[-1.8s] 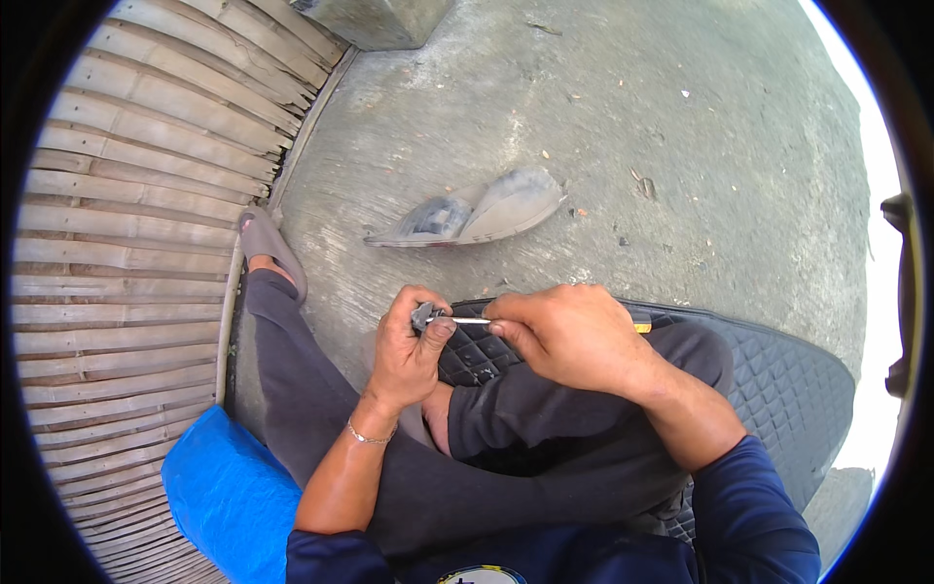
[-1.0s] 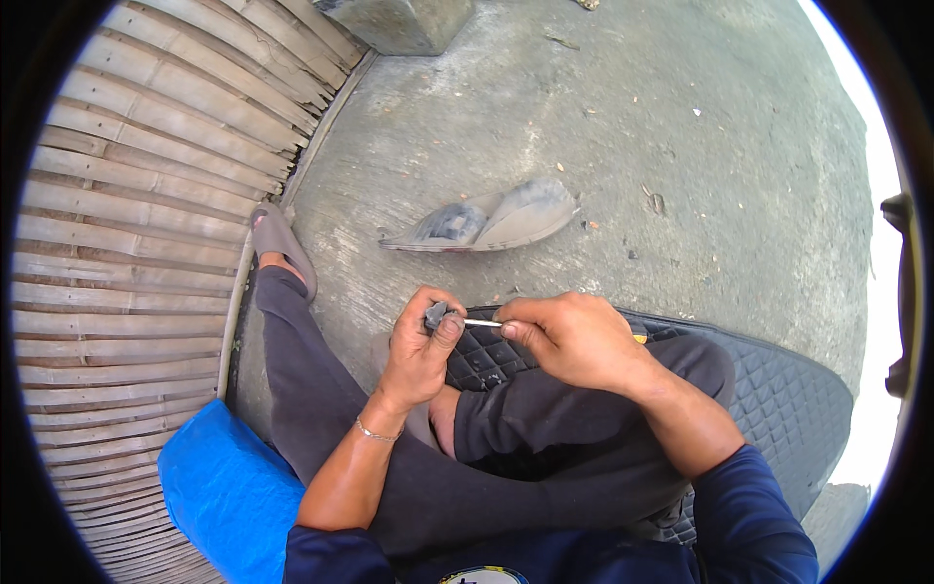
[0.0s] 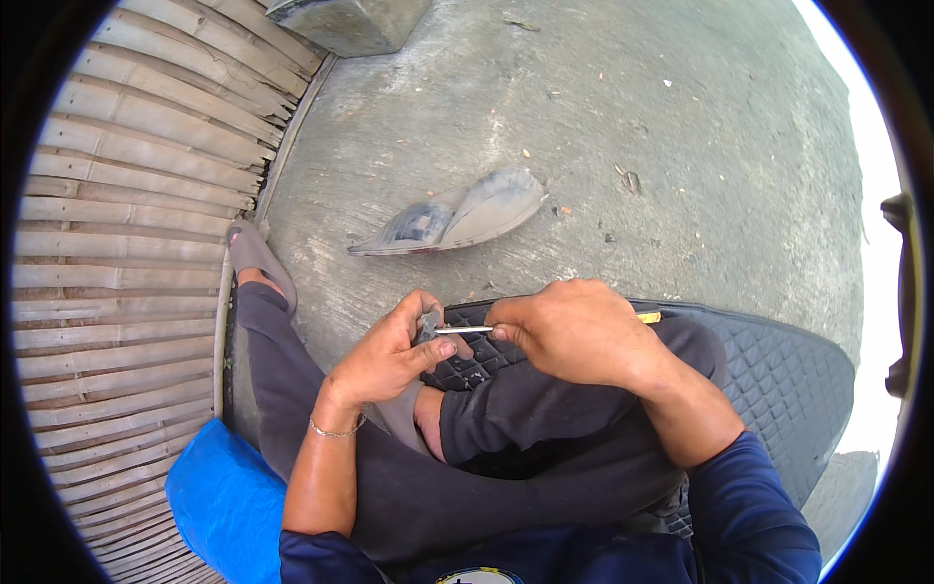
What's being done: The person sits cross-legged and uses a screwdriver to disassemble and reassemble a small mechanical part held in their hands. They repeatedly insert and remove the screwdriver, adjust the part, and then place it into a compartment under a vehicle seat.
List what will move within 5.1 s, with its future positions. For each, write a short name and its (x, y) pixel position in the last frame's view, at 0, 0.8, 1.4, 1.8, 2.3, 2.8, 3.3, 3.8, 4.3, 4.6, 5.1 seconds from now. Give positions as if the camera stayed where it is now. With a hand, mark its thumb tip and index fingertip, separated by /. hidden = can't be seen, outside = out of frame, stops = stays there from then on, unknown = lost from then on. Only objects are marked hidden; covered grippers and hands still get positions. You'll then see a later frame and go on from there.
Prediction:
screwdriver with black and yellow handle: (490, 328) (487, 324) (478, 327) (477, 329) (473, 332) (492, 332) (495, 329) (477, 332) (461, 331) (477, 328) (480, 329)
small dark grey mechanical part: (428, 327) (422, 325) (411, 331) (408, 334) (405, 335) (429, 333) (436, 329) (413, 333) (394, 331) (410, 332) (417, 331)
left hand: (457, 341)/(445, 325) (458, 333)/(441, 332) (441, 332)/(435, 338) (439, 337)/(434, 339) (435, 339)/(431, 337) (458, 340)/(455, 332) (465, 344)/(463, 330) (434, 330)/(436, 343) (410, 324)/(416, 341) (440, 330)/(437, 336) (445, 330)/(441, 341)
right hand: (505, 334)/(506, 329) (502, 328)/(504, 321) (490, 332)/(492, 321) (489, 331)/(487, 322) (480, 329)/(478, 326) (509, 336)/(510, 329) (521, 336)/(525, 327) (506, 341)/(510, 336) (481, 340)/(485, 335) (495, 332)/(501, 330) (500, 332)/(501, 329)

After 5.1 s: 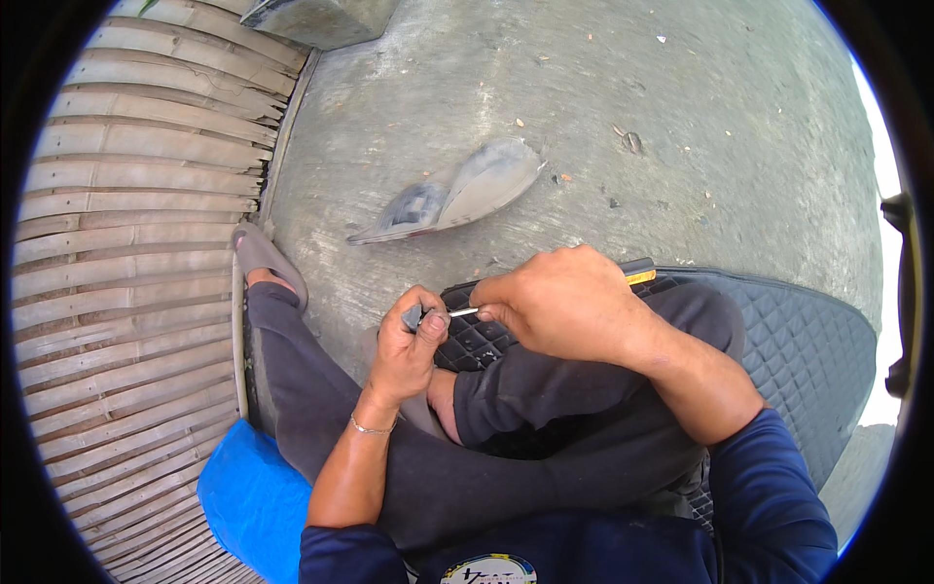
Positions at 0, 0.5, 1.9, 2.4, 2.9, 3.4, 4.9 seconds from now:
screwdriver with black and yellow handle: (477, 310) (462, 313) (458, 312) (481, 309) (495, 305) (511, 280) (488, 300)
small dark grey mechanical part: (414, 317) (396, 321) (400, 317) (428, 315) (437, 318) (431, 317) (439, 316)
left hand: (441, 313)/(441, 324) (419, 311)/(423, 327) (423, 314)/(426, 323) (456, 330)/(447, 314) (470, 329)/(452, 313) (467, 322)/(450, 303) (447, 341)/(438, 281)
right hand: (498, 312)/(501, 308) (476, 317)/(477, 310) (461, 311)/(460, 303) (491, 306)/(494, 301) (518, 312)/(523, 303) (533, 287)/(532, 274) (469, 334)/(459, 307)

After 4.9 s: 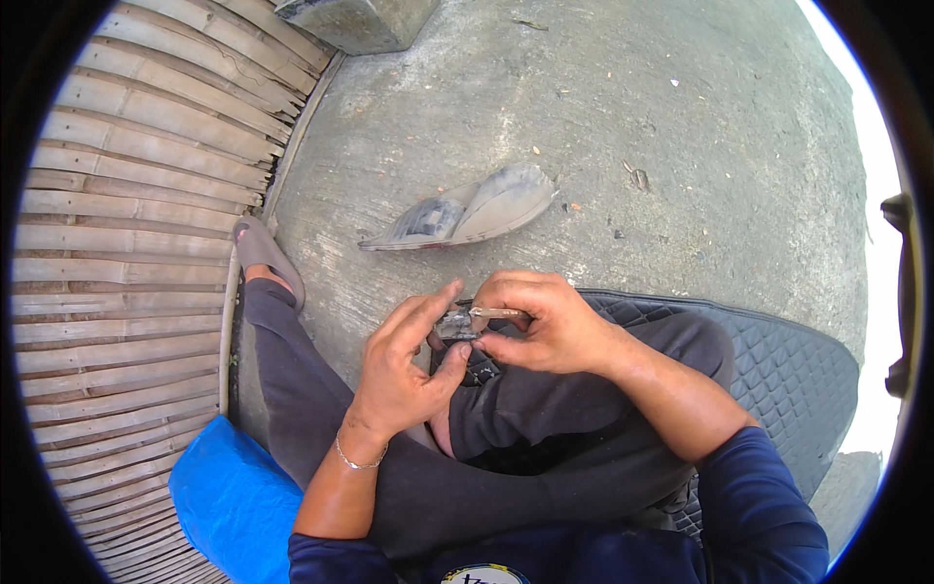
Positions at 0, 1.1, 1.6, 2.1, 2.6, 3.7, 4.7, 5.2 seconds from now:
screwdriver with black and yellow handle: (506, 312) (516, 312) (494, 287) (474, 310) (477, 323) (481, 319) (483, 309) (479, 329)
small dark grey mechanical part: (458, 324) (462, 323) (441, 334) (420, 314) (404, 319) (405, 308) (402, 296) (404, 317)
left hand: (462, 350)/(461, 290) (481, 339)/(461, 292) (432, 334)/(467, 332) (443, 325)/(439, 302) (437, 327)/(429, 300) (404, 321)/(424, 299) (418, 306)/(409, 273) (437, 323)/(427, 308)
right hand: (485, 344)/(479, 317) (490, 330)/(483, 300) (497, 305)/(490, 298) (487, 320)/(484, 313) (492, 335)/(492, 327) (493, 335)/(498, 327) (493, 325)/(495, 318) (489, 342)/(493, 339)

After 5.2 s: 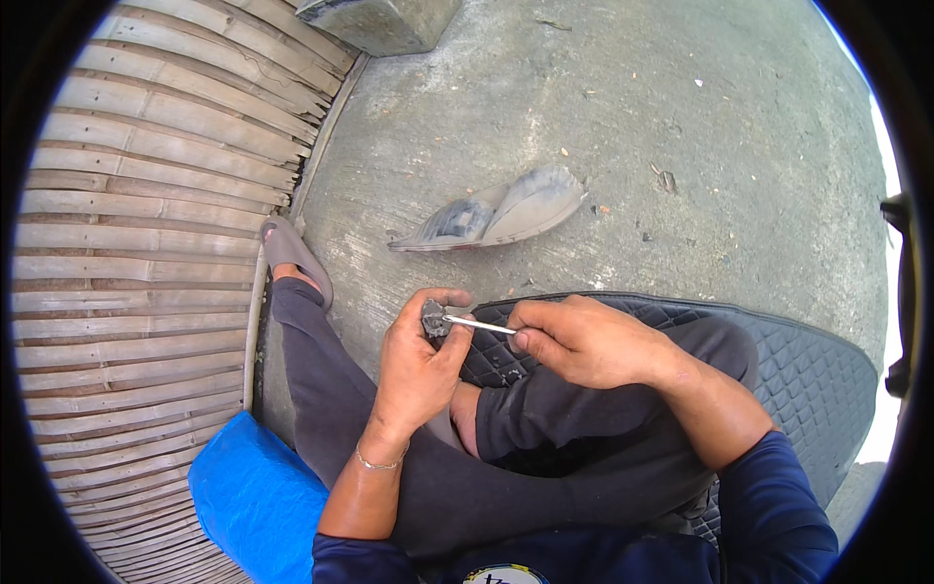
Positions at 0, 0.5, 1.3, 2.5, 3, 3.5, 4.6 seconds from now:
small dark grey mechanical part: (435, 318) (445, 314) (452, 317) (450, 320) (447, 317) (443, 325) (448, 336)
left hand: (468, 324)/(457, 310) (470, 322)/(455, 301) (482, 331)/(449, 314) (474, 329)/(436, 320) (478, 329)/(433, 317) (478, 333)/(433, 318) (476, 343)/(435, 320)
right hand: (519, 344)/(523, 341) (531, 330)/(532, 329) (528, 344)/(528, 343) (514, 341)/(515, 354) (513, 339)/(513, 354) (501, 348)/(502, 365) (504, 351)/(504, 367)

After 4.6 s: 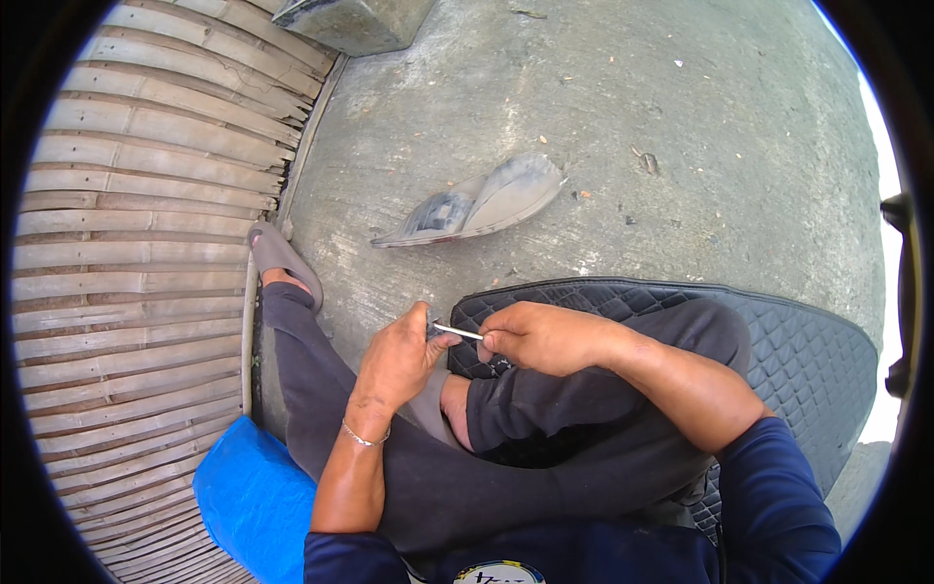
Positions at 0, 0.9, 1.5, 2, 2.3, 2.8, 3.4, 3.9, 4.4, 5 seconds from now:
screwdriver with black and yellow handle: (482, 337) (491, 358) (528, 289) (500, 295) (489, 311) (505, 283) (517, 279) (515, 280) (517, 284) (511, 298)
small dark grey mechanical part: (432, 328) (431, 313) (450, 308) (449, 335) (461, 346) (466, 321) (464, 311) (468, 320) (465, 325) (475, 343)
left hand: (459, 334)/(419, 314) (462, 326)/(416, 313) (485, 316)/(443, 313) (459, 346)/(474, 335) (452, 345)/(494, 321) (453, 329)/(485, 329) (461, 326)/(452, 290) (462, 337)/(446, 312) (484, 345)/(462, 299) (493, 371)/(471, 322)
right hand: (486, 341)/(488, 357) (474, 343)/(470, 366) (521, 256)/(509, 278) (471, 323)/(461, 308) (473, 348)/(458, 325) (478, 317)/(475, 314) (483, 315)/(481, 297) (483, 327)/(483, 306) (483, 333)/(489, 307) (487, 363)/(494, 321)

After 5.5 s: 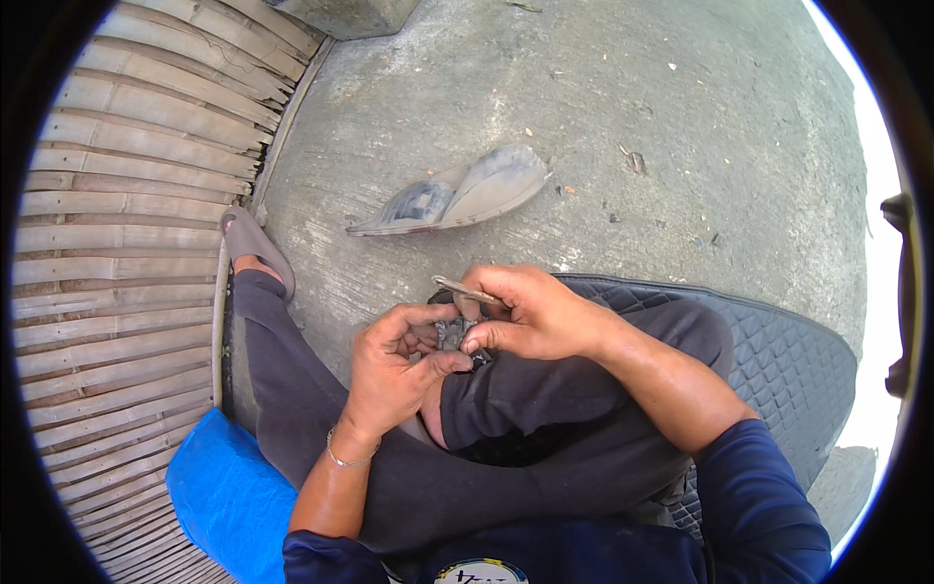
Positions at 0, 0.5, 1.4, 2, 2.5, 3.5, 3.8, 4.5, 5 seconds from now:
screwdriver with black and yellow handle: (485, 298) (505, 274) (510, 282) (516, 288) (521, 278) (497, 293) (479, 319) (498, 296) (489, 307)
small dark grey mechanical part: (452, 334) (442, 317) (452, 301) (456, 304) (442, 307) (445, 316) (449, 314) (461, 308) (455, 316)
left hand: (468, 359)/(449, 308) (457, 339)/(436, 291) (472, 322)/(434, 301) (474, 321)/(438, 295) (454, 313)/(435, 281) (421, 293)/(469, 307) (434, 307)/(465, 301) (433, 290)/(480, 299) (430, 293)/(470, 306)
right hand: (466, 351)/(469, 314) (461, 307)/(452, 297) (460, 297)/(454, 289) (468, 298)/(463, 288) (472, 282)/(457, 274) (458, 344)/(446, 293) (454, 343)/(435, 297) (470, 312)/(438, 287) (455, 320)/(435, 285)

